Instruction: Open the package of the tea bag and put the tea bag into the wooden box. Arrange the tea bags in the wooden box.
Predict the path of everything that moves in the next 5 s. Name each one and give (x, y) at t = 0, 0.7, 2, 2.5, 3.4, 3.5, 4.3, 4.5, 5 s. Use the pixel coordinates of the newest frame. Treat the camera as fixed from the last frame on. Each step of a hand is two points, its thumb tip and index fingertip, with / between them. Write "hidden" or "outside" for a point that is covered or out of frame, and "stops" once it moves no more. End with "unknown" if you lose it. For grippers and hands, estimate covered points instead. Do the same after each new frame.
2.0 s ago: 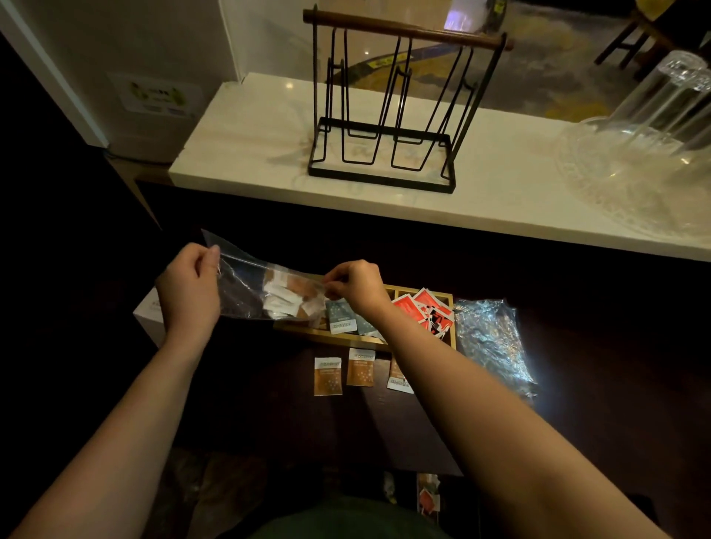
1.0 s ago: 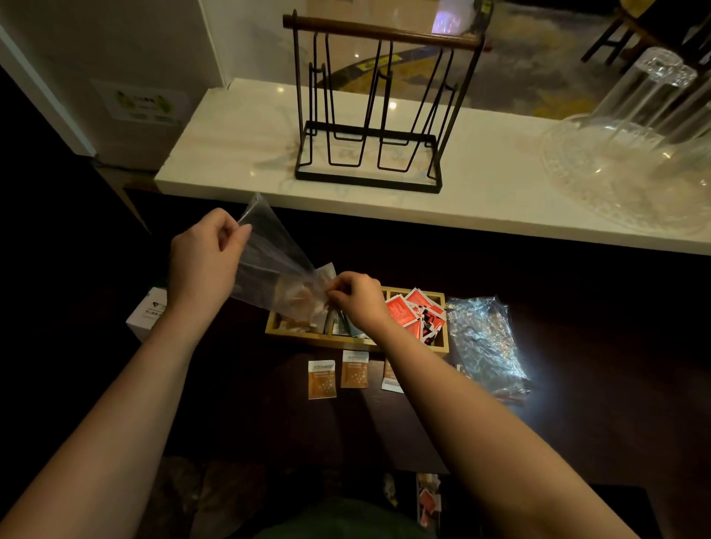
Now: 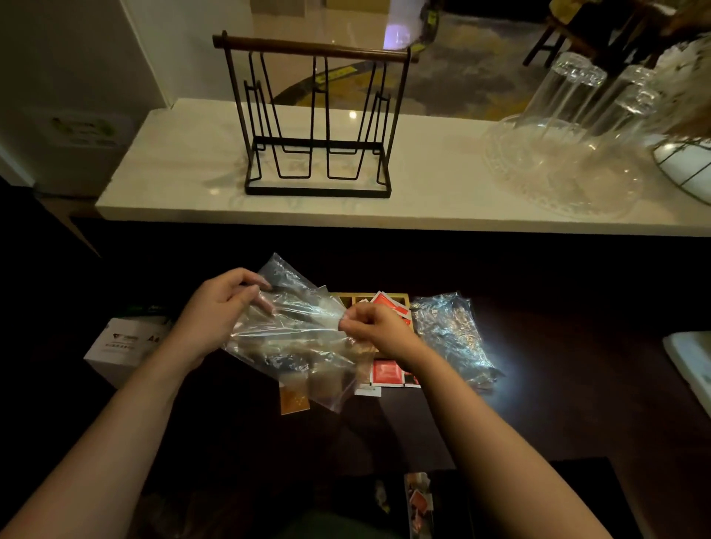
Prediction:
clear plastic zip bag: (298, 333) (457, 345) stops
brown tea bag with white top: (293, 395) (293, 395) (293, 395) (293, 395) (293, 395) (293, 395) (302, 381) (309, 382) (312, 388)
brown tea bag with white top: (325, 379) (325, 379) (325, 379) (325, 379) (325, 379) (325, 379) (319, 386) (311, 381) (312, 388)
left hand: (257, 286)/(272, 286) (271, 297)/(274, 280) (281, 351)/(284, 310) (276, 339)/(288, 304) (281, 368)/(273, 356) (287, 375)/(274, 360) (309, 377)/(287, 370) (316, 388)/(293, 371) (325, 385)/(319, 376)
right hand: (340, 324)/(341, 331) (505, 356)/(504, 358) (298, 326)/(297, 327) (290, 331)/(290, 332) (333, 333)/(329, 317) (342, 333)/(338, 321) (323, 398)/(321, 385) (363, 376)/(353, 371) (356, 407)/(355, 389)

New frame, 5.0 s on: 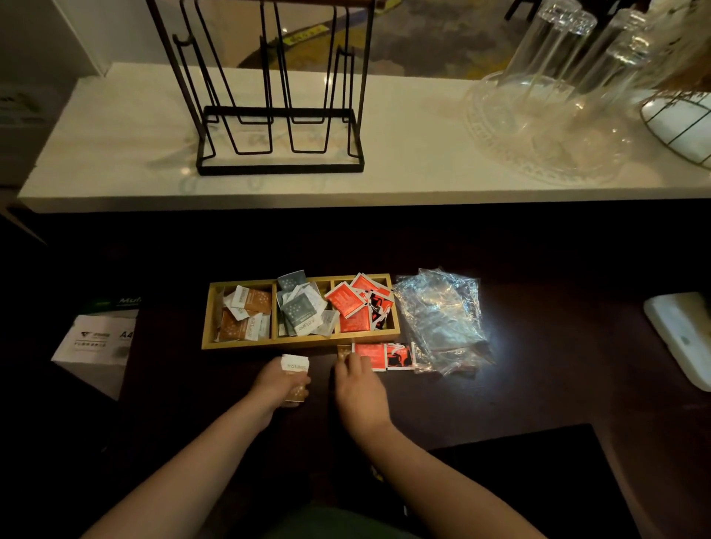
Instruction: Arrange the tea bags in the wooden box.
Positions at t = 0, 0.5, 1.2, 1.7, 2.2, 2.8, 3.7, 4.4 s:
brown tea bag with white top: (293, 379) (295, 385) (300, 388) (263, 324) (249, 312) (256, 314) (253, 316) (250, 322)
brown tea bag with white top: (293, 379) (295, 385) (300, 388) (263, 324) (249, 312) hidden hidden hidden
brown tea bag with white top: (344, 356) (331, 364) (310, 376) (263, 326) (250, 314) (256, 314) (253, 316) (250, 323)
red tea bag: (370, 356) (370, 356) (370, 356) (370, 356) (366, 368) (370, 370) (381, 384) (352, 302)
red and black tea bag: (399, 356) (399, 356) (399, 356) (392, 356) (386, 365) hidden hidden (358, 303)
left hand: (306, 375)/(300, 366) (304, 380)/(306, 374) (302, 362)/(313, 369) (277, 317)/(271, 309) (261, 309)/(240, 295) (264, 323)/(249, 294) (264, 316)/(252, 293) (321, 303)/(308, 271)
right hand: (340, 395)/(338, 376) (334, 363)/(333, 355) (320, 379)/(317, 377) (379, 357)/(370, 341) (387, 378)/(381, 359) (386, 364)/(382, 346) (389, 366)/(386, 351) (351, 316)/(345, 291)

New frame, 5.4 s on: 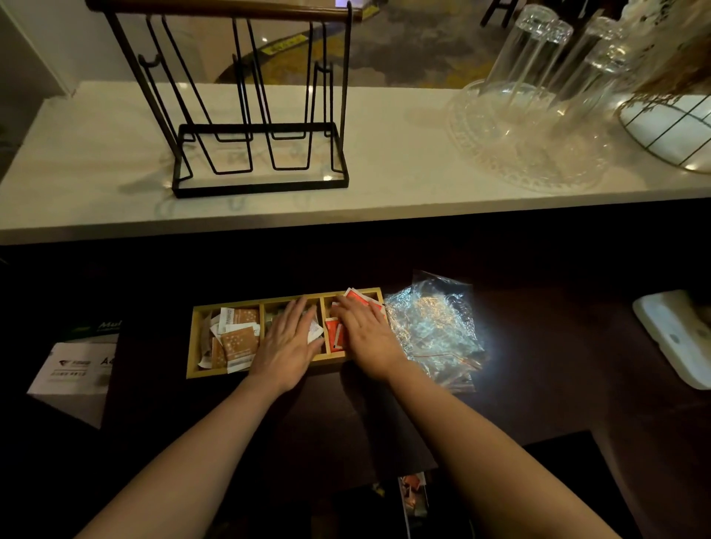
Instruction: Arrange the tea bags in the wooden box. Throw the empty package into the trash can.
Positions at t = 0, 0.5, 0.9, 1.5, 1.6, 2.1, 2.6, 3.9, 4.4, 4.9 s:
clear plastic zip bag: (437, 328) (437, 328) (437, 328) (425, 325) (428, 324) (430, 308) (367, 330) (333, 353) (315, 349) (331, 359)
pile of empty clear plastic bags: (433, 331) (433, 331) (433, 331) (414, 337) (414, 337) (429, 319) (370, 328) (333, 354) (314, 350) (331, 360)
left hand: (324, 335)/(312, 301) (342, 348)/(323, 300) (337, 344)/(318, 304) (391, 402)/(412, 370) (387, 400)/(405, 373) (387, 333)/(388, 339) (355, 340)/(348, 322) (303, 357)/(308, 323) (281, 348)/(289, 324) (279, 356)/(297, 341)
right hand: (342, 335)/(337, 301) (341, 329)/(355, 300) (377, 305)/(388, 282) (426, 341)/(443, 339) (432, 343)/(443, 341) (442, 333)/(442, 309) (398, 313)/(389, 307) (374, 296)/(371, 308) (337, 337)/(335, 318) (354, 348)/(345, 351)

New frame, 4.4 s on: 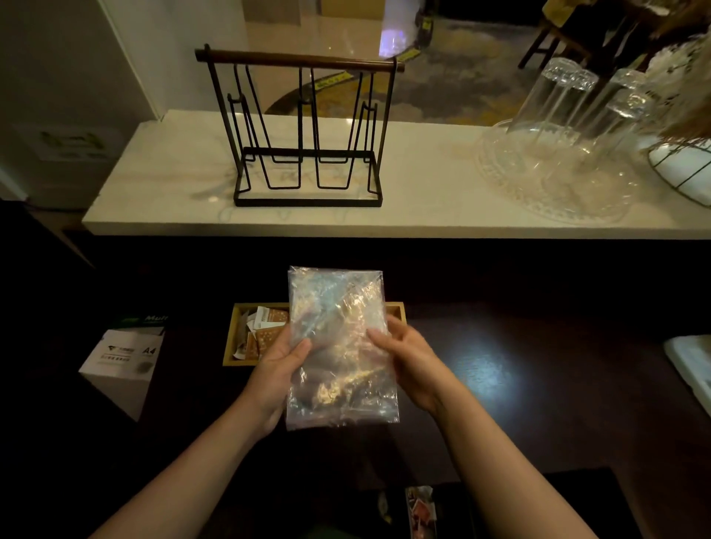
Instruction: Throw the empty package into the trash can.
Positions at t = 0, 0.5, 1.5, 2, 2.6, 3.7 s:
clear plastic zip bag: (340, 347) (353, 358) (342, 327) (395, 331) (489, 451) (462, 532)
pile of empty clear plastic bags: (340, 347) (354, 358) (342, 327) (395, 331) (488, 452) (460, 532)
left hand: (311, 341)/(320, 320) (309, 347)/(326, 335) (336, 358)/(336, 333) (343, 371)/(350, 356) (437, 432)/(455, 416) (471, 442)/(490, 427)
right hand: (362, 335)/(361, 321) (376, 348)/(368, 350) (331, 369)/(333, 348) (381, 358)/(376, 358) (476, 474)/(464, 482) outside

